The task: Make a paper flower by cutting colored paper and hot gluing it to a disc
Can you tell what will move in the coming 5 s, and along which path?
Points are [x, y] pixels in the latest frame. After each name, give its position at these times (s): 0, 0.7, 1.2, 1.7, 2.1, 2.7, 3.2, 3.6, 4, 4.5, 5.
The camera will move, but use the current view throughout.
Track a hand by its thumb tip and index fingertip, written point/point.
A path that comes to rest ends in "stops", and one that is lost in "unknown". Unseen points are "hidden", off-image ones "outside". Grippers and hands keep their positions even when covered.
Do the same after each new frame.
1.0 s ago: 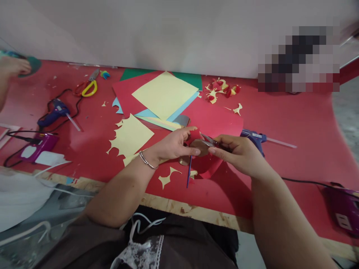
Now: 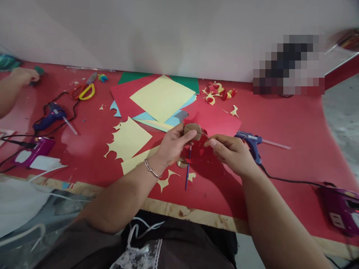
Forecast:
larger brown cardboard disc: [192, 132] [194, 133] [198, 140] [200, 141] [200, 141] [200, 141] [198, 141] [198, 144] [198, 145] [198, 148] [196, 151]
small metal scissors: [208, 138] [211, 139] [211, 138] [213, 140] [213, 140] [213, 140] [212, 142] [211, 144] [211, 145] [210, 147] [208, 149]
left hand: [199, 131]/[196, 130] [201, 133]/[197, 133] [206, 140]/[195, 144] [209, 144]/[197, 147] [208, 143]/[199, 146] [208, 142]/[199, 147] [206, 145]/[197, 147] [208, 148]/[191, 151] [208, 149]/[194, 152] [207, 152]/[196, 154] [204, 157]/[196, 158]
right hand: [210, 140]/[209, 151] [212, 139]/[209, 152] [214, 139]/[211, 153] [215, 141]/[214, 155] [214, 142]/[213, 156] [215, 141]/[214, 155] [214, 143]/[215, 157] [211, 145]/[225, 159] [211, 146]/[225, 160] [209, 148]/[226, 160] [208, 151]/[219, 162]

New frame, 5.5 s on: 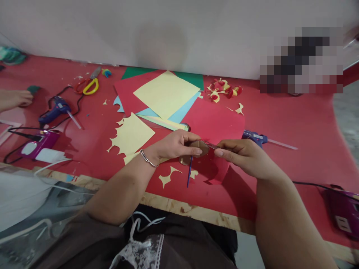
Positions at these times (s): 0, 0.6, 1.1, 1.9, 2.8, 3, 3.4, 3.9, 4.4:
larger brown cardboard disc: [199, 148] [202, 141] [204, 136] [203, 139] [202, 141] [201, 140] [195, 133] [181, 139] [180, 140]
small metal scissors: [214, 146] [219, 138] [223, 136] [216, 139] [215, 139] [218, 134] [222, 131] [227, 128] [237, 123]
left hand: [208, 155]/[198, 155] [212, 147]/[199, 150] [212, 138]/[206, 139] [211, 141]/[206, 142] [211, 144]/[206, 146] [209, 143]/[204, 142] [203, 133]/[187, 138] [184, 131]/[170, 139] [189, 118]/[187, 109]
right hand: [213, 150]/[220, 160] [208, 143]/[210, 144] [210, 139]/[214, 144] [217, 140]/[217, 153] [215, 140]/[218, 156] [220, 136]/[219, 150] [219, 131]/[224, 145] [221, 129]/[227, 142] [231, 124]/[237, 140]

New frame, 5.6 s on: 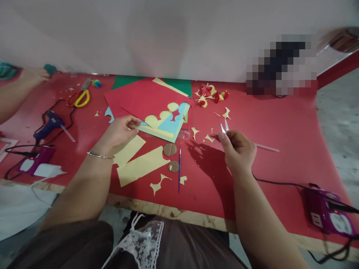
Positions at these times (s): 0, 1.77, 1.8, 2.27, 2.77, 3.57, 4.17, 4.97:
smaller brown cardboard disc: [173, 166] [188, 147] [190, 146] [192, 143] [199, 140] [191, 143] [189, 146] [185, 141]
small metal scissors: [226, 132] [199, 144] [200, 143] [206, 139] [213, 139] [202, 146] [200, 151] [211, 140]
yellow paper sheet with scalloped edge: [127, 147] [189, 127] [190, 127] [186, 125] [187, 124] [187, 121] [189, 122] [185, 119]
right hand: [220, 133]/[222, 142] [191, 148]/[195, 150] [193, 147]/[197, 149] [195, 144]/[198, 145] [199, 143]/[201, 144] [194, 148]/[201, 151] [193, 152]/[194, 143] [200, 142]/[204, 137]

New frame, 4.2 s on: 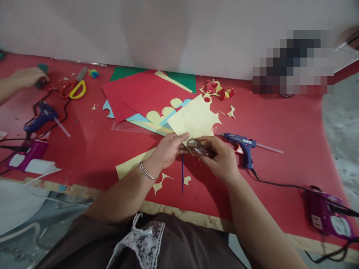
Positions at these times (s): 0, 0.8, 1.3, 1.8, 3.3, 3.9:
smaller brown cardboard disc: [193, 146] [191, 140] [195, 142] [194, 144] [194, 145] [186, 133]
small metal scissors: [204, 150] [216, 139] [213, 141] [213, 140] [213, 141] [204, 139]
yellow paper sheet with scalloped edge: [195, 120] [191, 116] [195, 118] [197, 118] [197, 118] [176, 105]
left hand: [193, 133]/[192, 143] [196, 138]/[194, 144] [200, 140]/[196, 147] [201, 142]/[198, 150] [203, 150]/[200, 144] [192, 132]/[185, 137]
right hand: [196, 151]/[198, 142] [205, 141]/[208, 136] [199, 145]/[206, 149] [199, 145]/[209, 152] [198, 146]/[208, 153] [206, 139]/[198, 148]

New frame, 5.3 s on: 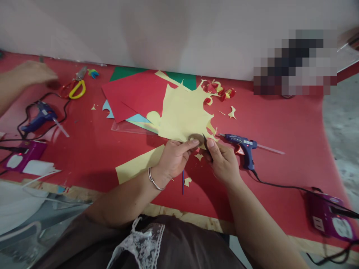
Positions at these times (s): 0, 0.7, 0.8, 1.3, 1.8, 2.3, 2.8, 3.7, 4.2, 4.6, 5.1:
smaller brown cardboard disc: [196, 141] [194, 140] [193, 140] [192, 141] [193, 141] [192, 141] [193, 141] [192, 143] [191, 144] [190, 145] [191, 148]
yellow paper sheet with scalloped edge: [185, 113] [187, 109] [187, 109] [191, 107] [193, 108] [191, 108] [194, 108] [211, 114] [219, 128] [218, 133] [217, 149]
left hand: [203, 141]/[200, 141] [202, 140]/[198, 141] [201, 140]/[197, 140] [199, 140]/[199, 140] [199, 141]/[199, 141] [199, 141]/[198, 142] [200, 142]/[198, 143] [198, 145]/[190, 135] [196, 147]/[189, 130] [194, 150]/[191, 130] [198, 152]/[194, 140]
right hand: [207, 140]/[210, 158] [206, 141]/[206, 157] [205, 141]/[204, 157] [204, 141]/[204, 157] [204, 141]/[206, 157] [203, 142]/[206, 157] [204, 142]/[205, 157] [203, 144]/[205, 157] [202, 146]/[200, 154] [202, 146]/[198, 151] [202, 148]/[203, 152]

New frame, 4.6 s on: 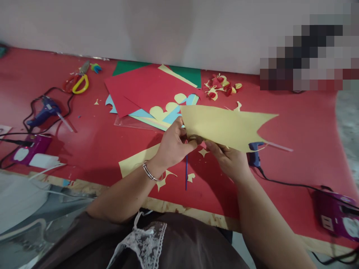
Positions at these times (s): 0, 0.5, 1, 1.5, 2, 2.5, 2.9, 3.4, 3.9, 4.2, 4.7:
smaller brown cardboard disc: [195, 140] [196, 143] [189, 134] [196, 141] [202, 141] [196, 135] [199, 136] [202, 137] [203, 138] stops
small metal scissors: hidden hidden [213, 145] [217, 143] [222, 139] [213, 136] [211, 137] [212, 138] [212, 139] [212, 139] hidden
yellow paper sheet with scalloped edge: [224, 127] [222, 143] [204, 106] [216, 117] [226, 114] [219, 106] [221, 107] [226, 109] [230, 112] [234, 113] [238, 121]
left hand: [198, 145]/[196, 125] [202, 147]/[198, 134] [195, 137]/[187, 118] [201, 147]/[201, 126] [211, 145]/[202, 138] [204, 133]/[196, 132] [207, 136]/[193, 136] [210, 138]/[198, 137] [212, 139]/[197, 139] [211, 140]/[196, 140] [213, 141]/[201, 139]
right hand: [206, 141]/[202, 146] [207, 143]/[207, 148] [202, 147]/[214, 157] [204, 144]/[205, 143] [208, 140]/[209, 142] [214, 137]/[210, 148] [211, 138]/[209, 150] [212, 139]/[210, 151] stops

